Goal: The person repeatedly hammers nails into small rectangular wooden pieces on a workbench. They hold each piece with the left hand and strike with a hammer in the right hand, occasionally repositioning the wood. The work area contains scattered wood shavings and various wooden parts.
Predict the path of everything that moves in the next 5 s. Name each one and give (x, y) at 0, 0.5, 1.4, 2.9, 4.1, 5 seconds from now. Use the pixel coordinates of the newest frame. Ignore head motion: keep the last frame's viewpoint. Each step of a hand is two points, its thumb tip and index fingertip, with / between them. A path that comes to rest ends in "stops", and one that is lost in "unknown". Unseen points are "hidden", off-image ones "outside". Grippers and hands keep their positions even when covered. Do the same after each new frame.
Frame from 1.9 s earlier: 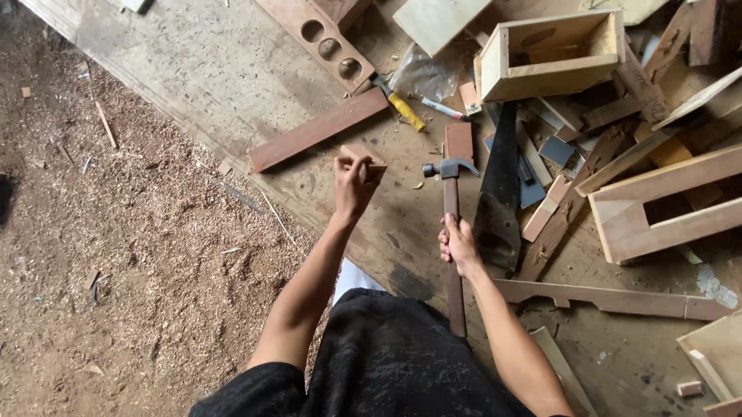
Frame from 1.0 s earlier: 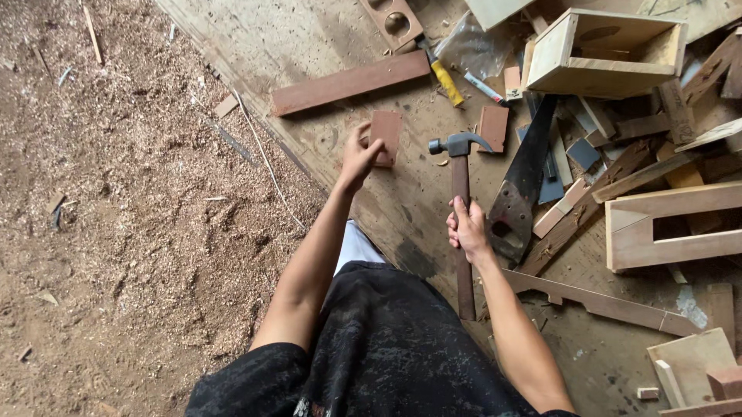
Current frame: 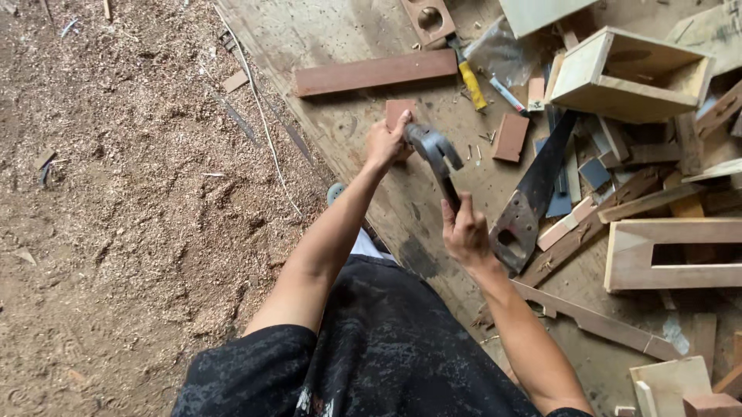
claw hammer with wooden handle: (448, 185) (451, 183) (465, 176) (442, 205) (479, 183) (462, 187)
small reddish wooden block assembly: (400, 122) (403, 123) (408, 135) (406, 154) (412, 111) (417, 120)
left hand: (407, 115)/(405, 128) (409, 116)/(409, 130) (408, 124)/(416, 131) (417, 171)/(416, 143) (433, 97)/(415, 104) (431, 100)/(412, 114)
right hand: (445, 200)/(455, 198) (449, 200)/(456, 198) (463, 199)/(472, 199) (445, 215)/(453, 214) (473, 197)/(467, 207) (458, 201)/(459, 205)

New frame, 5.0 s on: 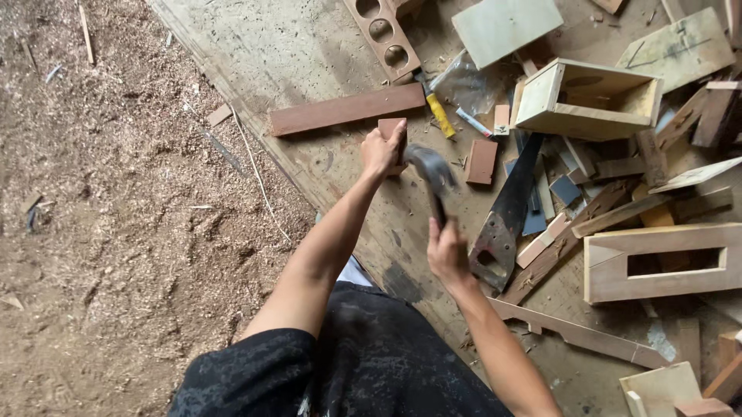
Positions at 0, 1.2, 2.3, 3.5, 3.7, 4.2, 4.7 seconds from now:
claw hammer with wooden handle: (437, 203) (448, 206) (445, 220) (448, 211) (439, 209) (434, 203) (444, 200)
small reddish wooden block assembly: (393, 141) (391, 156) (396, 168) (391, 174) stops
left hand: (404, 122)/(388, 136) (396, 136)/(384, 140) (398, 170)/(406, 154) (402, 186)/(394, 155) stops
right hand: (434, 217)/(436, 220) (446, 224)/(461, 219) (440, 231)/(442, 235) (445, 221)/(435, 228) (437, 213)/(426, 221) (432, 210)/(423, 219) (438, 207)/(429, 215)

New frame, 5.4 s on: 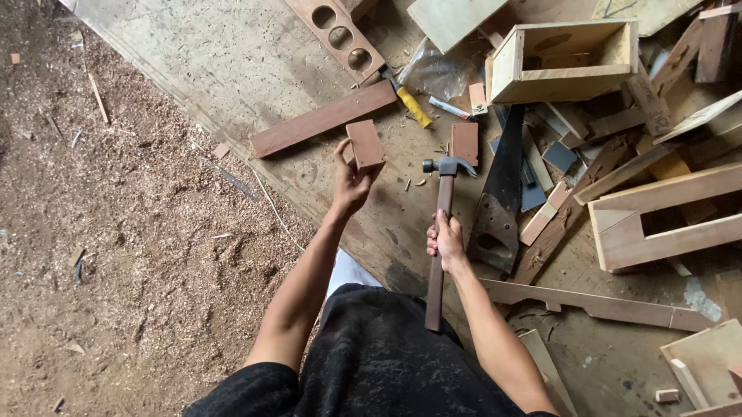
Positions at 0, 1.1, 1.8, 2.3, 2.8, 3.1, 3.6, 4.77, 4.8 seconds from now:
claw hammer with wooden handle: (444, 203) (436, 198) (432, 200) (426, 201) (437, 202) (439, 196) stops
small reddish wooden block assembly: (365, 147) (393, 150) (393, 157) (398, 155) (393, 150) (379, 151) (373, 151) (377, 157) (377, 158)
left hand: (371, 170)/(350, 139) (383, 151)/(386, 167) (383, 156)/(389, 165) (387, 157)/(391, 168) (381, 158)/(387, 172) (374, 160)/(383, 160) (377, 157)/(378, 151) (383, 157)/(387, 165) (384, 157)/(386, 165)
right hand: (443, 211)/(436, 220) (439, 221)/(444, 220) (435, 217)/(442, 223) (435, 222)/(444, 219) (444, 229)/(452, 243) (444, 216)/(451, 224) (432, 195)/(438, 204) (389, 181)/(385, 172) (389, 181)/(386, 172)

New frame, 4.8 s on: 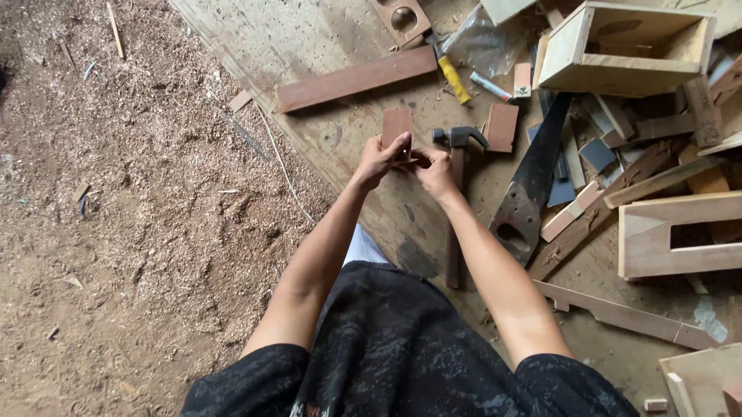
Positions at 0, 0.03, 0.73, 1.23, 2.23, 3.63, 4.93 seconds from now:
claw hammer with wooden handle: (457, 180) (457, 180) (468, 191) (476, 194) (479, 168) (471, 179) (469, 182)
small reddish wooden block assembly: (398, 136) (398, 136) (414, 136) stops
left hand: (405, 136)/(406, 145) (405, 136)/(406, 145) (417, 140)/(405, 132) (419, 159)/(436, 139) (414, 155)/(428, 135) (405, 158)/(423, 139) (413, 161)/(420, 144)
right hand: (406, 162)/(404, 152) (407, 163)/(405, 152) (456, 199)/(476, 189) (463, 210)/(468, 204) (472, 189)/(482, 185) (466, 197)/(473, 196) (469, 188)/(476, 185)

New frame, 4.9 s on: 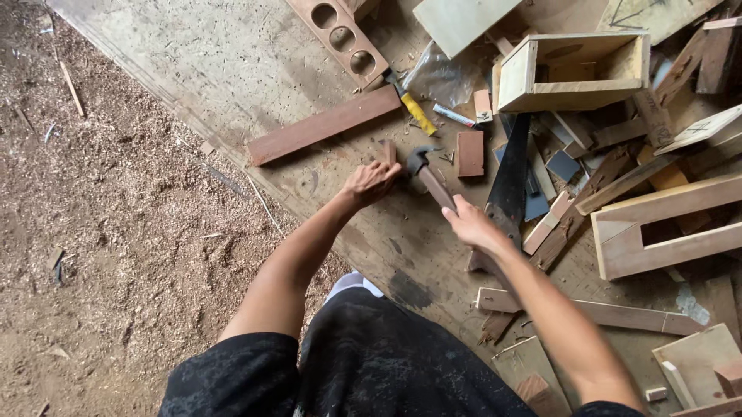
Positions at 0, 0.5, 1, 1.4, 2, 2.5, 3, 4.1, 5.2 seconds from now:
claw hammer with wooden handle: (442, 196) (457, 182) (452, 189) (452, 186) (465, 190) (455, 228) (455, 228) (428, 206) (445, 203)
small reddish wooden block assembly: (388, 162) (388, 161) (392, 162) (392, 162) (388, 156) (405, 165) (391, 163) (364, 179) (374, 178)
left hand: (390, 181)/(395, 164) (390, 183)/(396, 165) (391, 184)/(394, 170) (392, 185)/(393, 173) (402, 185)/(387, 154) (412, 201)/(402, 151) (388, 168)/(390, 159) (390, 182)/(393, 167) (373, 169)/(380, 161)
right hand: (445, 201)/(452, 197) (455, 196)/(457, 198) (459, 196)/(460, 199) (455, 200)/(459, 209) (458, 206)/(461, 212) (447, 164)/(425, 173) (395, 173)/(391, 159) (426, 217)/(427, 220) (441, 210)/(450, 206)

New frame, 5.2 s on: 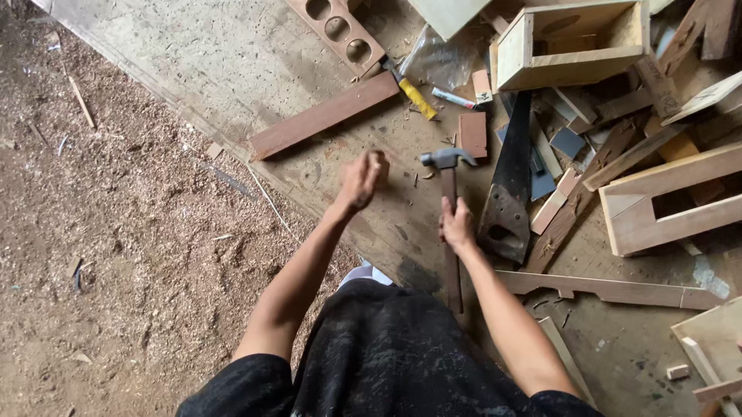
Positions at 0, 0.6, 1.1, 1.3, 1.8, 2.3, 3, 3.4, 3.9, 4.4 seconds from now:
claw hammer with wooden handle: (449, 193) (450, 197) (450, 197) (450, 197) (450, 197) (451, 201) (454, 199) (462, 181) (460, 170) (455, 177)
small reddish wooden block assembly: (376, 170) (384, 159) (391, 142) (394, 147) (389, 167) (401, 170) (396, 167) (404, 163) stops
left hand: (374, 160)/(381, 153) (356, 134)/(368, 132) (385, 144)/(392, 142) (390, 140)/(396, 149) (397, 178)/(372, 140) (412, 185)/(404, 148) (410, 189)/(402, 149) (416, 182)/(400, 147) stops
right hand: (444, 201)/(454, 196) (379, 185)/(401, 152) (394, 169)/(403, 153) (401, 174)/(409, 157) (401, 184)/(408, 153) (436, 194)/(458, 175) (447, 194)/(455, 189) (457, 193)/(460, 189) (457, 188)/(460, 194) (453, 190)/(458, 195)

